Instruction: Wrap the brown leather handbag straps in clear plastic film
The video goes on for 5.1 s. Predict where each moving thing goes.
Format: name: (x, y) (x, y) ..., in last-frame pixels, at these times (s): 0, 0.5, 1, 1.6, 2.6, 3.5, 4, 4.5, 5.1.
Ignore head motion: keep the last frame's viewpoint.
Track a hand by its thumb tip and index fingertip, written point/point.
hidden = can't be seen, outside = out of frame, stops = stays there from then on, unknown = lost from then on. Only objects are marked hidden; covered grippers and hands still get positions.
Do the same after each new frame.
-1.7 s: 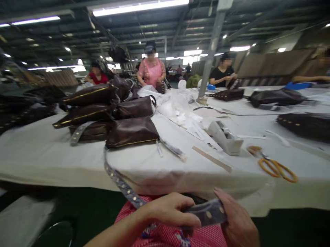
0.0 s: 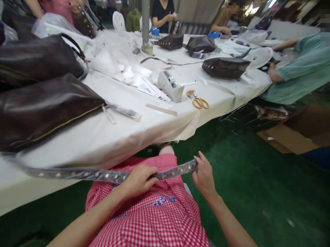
brown leather handbag with studded strap: (46, 110) (45, 110) (39, 113) (34, 111) (38, 112) (46, 110) stops
left hand: (158, 179)/(155, 183) (157, 201)/(152, 201) (93, 242)/(98, 230) (140, 175)/(137, 177) (139, 174)/(139, 175) (138, 165)/(134, 169) (144, 161)/(143, 159) (151, 163)/(151, 150) (150, 165)/(149, 158)
right hand: (195, 167)/(194, 159) (177, 154)/(178, 146) (149, 160)/(148, 147) (154, 154)/(157, 137) (144, 163)/(147, 160) (150, 160)/(147, 159) (151, 160)/(147, 165) (155, 157)/(154, 160) (154, 158)/(156, 161)

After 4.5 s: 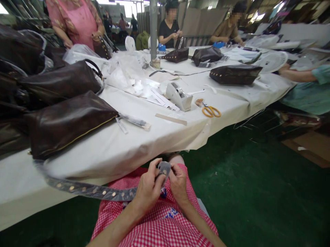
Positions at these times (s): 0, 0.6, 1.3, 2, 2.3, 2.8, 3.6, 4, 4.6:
brown leather handbag with studded strap: (71, 124) (73, 123) (75, 123) (72, 124) (73, 124) (73, 124) (64, 127) (65, 128) (50, 132)
left hand: (162, 174)/(162, 161) (161, 177)/(160, 169) (155, 176)/(156, 179) (162, 186)/(161, 182) (161, 184)/(165, 185) (164, 185)/(166, 187) (157, 182)/(157, 178) (154, 178)/(156, 180) (136, 165)/(140, 166)
right hand: (166, 168)/(165, 171) (165, 169)/(167, 173) (166, 172)/(165, 171) (164, 179)/(161, 171) (163, 175)/(163, 169) (164, 176)/(161, 171) (161, 170)/(159, 163) (158, 166)/(154, 159) (143, 153)/(142, 149)

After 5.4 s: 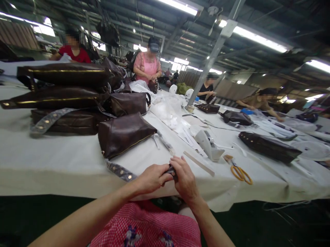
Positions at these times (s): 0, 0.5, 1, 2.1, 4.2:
brown leather handbag with studded strap: (125, 134) (126, 137) (126, 135) (129, 128) (123, 141)
left hand: (173, 178)/(172, 181) (167, 168)/(166, 169) (163, 160)/(165, 162) (152, 158)/(155, 149) (134, 175)/(134, 174)
right hand: (174, 172)/(171, 165) (168, 160)/(166, 154) (165, 156)/(167, 152) (164, 149)/(160, 143) (168, 144)/(171, 145)

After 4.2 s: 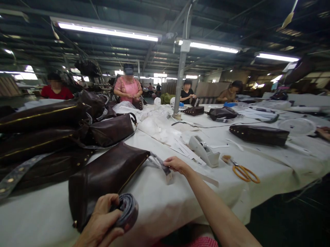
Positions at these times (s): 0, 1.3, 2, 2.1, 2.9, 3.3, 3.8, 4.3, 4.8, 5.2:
brown leather handbag with studded strap: (106, 178) (129, 174) (132, 176) (132, 176) (133, 180) (135, 181) (140, 169) stops
tan paper strip: (206, 178) (206, 178) (206, 178) (206, 178) (206, 178) (206, 178) (206, 178) (206, 178) (206, 178) (194, 168)
left hand: (121, 224)/(122, 223) (138, 201)/(136, 204) (138, 207)/(142, 203) (137, 209)/(141, 207) (145, 214)/(142, 214) (147, 213)/(141, 215) (159, 185)/(155, 187) (161, 189)/(156, 192) (166, 184)/(159, 187) (163, 183)/(157, 186)
right hand: (161, 164)/(165, 164) (153, 190)/(156, 193) (151, 203)/(150, 202) (150, 205)/(149, 204) (151, 209)/(151, 207) (152, 210)/(151, 209) (162, 180)/(160, 183) (164, 180)/(162, 185) (174, 176)/(173, 185) (195, 171)/(193, 169)

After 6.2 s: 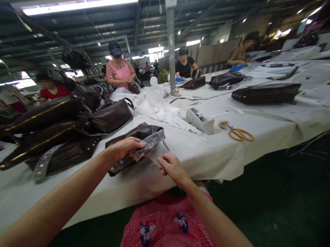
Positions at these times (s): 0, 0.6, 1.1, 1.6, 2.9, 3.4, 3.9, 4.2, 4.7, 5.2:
brown leather handbag with studded strap: (134, 141) (132, 142) (134, 148) (134, 149) (131, 151) (130, 150) (132, 153) (137, 148) stops
tan paper strip: (157, 162) (155, 172) (155, 165) (157, 166) (150, 161) (151, 163) (151, 165) (152, 163) (152, 161) (151, 160)
left hand: (148, 146)/(146, 148) (151, 151)/(148, 153) (153, 160)/(152, 161) (154, 163)/(154, 165) unknown
right hand: (157, 158)/(159, 164) (148, 160)/(146, 158) (152, 161)/(155, 156) (159, 166)/(163, 164) (149, 167)/(148, 166) (151, 166)/(151, 168) (151, 161)/(150, 165) (154, 159)/(151, 162) (154, 162)/(148, 154) (153, 157)/(150, 161)

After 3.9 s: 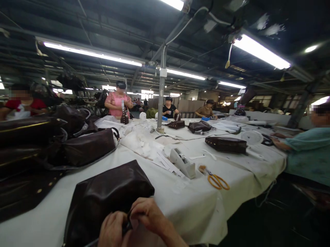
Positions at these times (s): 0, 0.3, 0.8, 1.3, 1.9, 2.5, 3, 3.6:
brown leather handbag with studded strap: (108, 200) (116, 192) (117, 191) (117, 190) (117, 188) (118, 183) stops
tan paper strip: (131, 221) (132, 218) (133, 215) (132, 213) (132, 211) (129, 211) (130, 213) (129, 214)
left hand: (124, 224)/(128, 219) (132, 224)/(132, 217) (131, 221)/(133, 221) (131, 218)/(133, 215) (130, 218)/(132, 218) (127, 216)/(130, 215) stops
right hand: (132, 214)/(129, 221) (136, 211)/(131, 217) (135, 215)/(129, 202) (134, 209)/(130, 215) (133, 211)/(128, 211) (130, 213)/(125, 209) (132, 212)/(130, 217) (130, 212)/(128, 216)

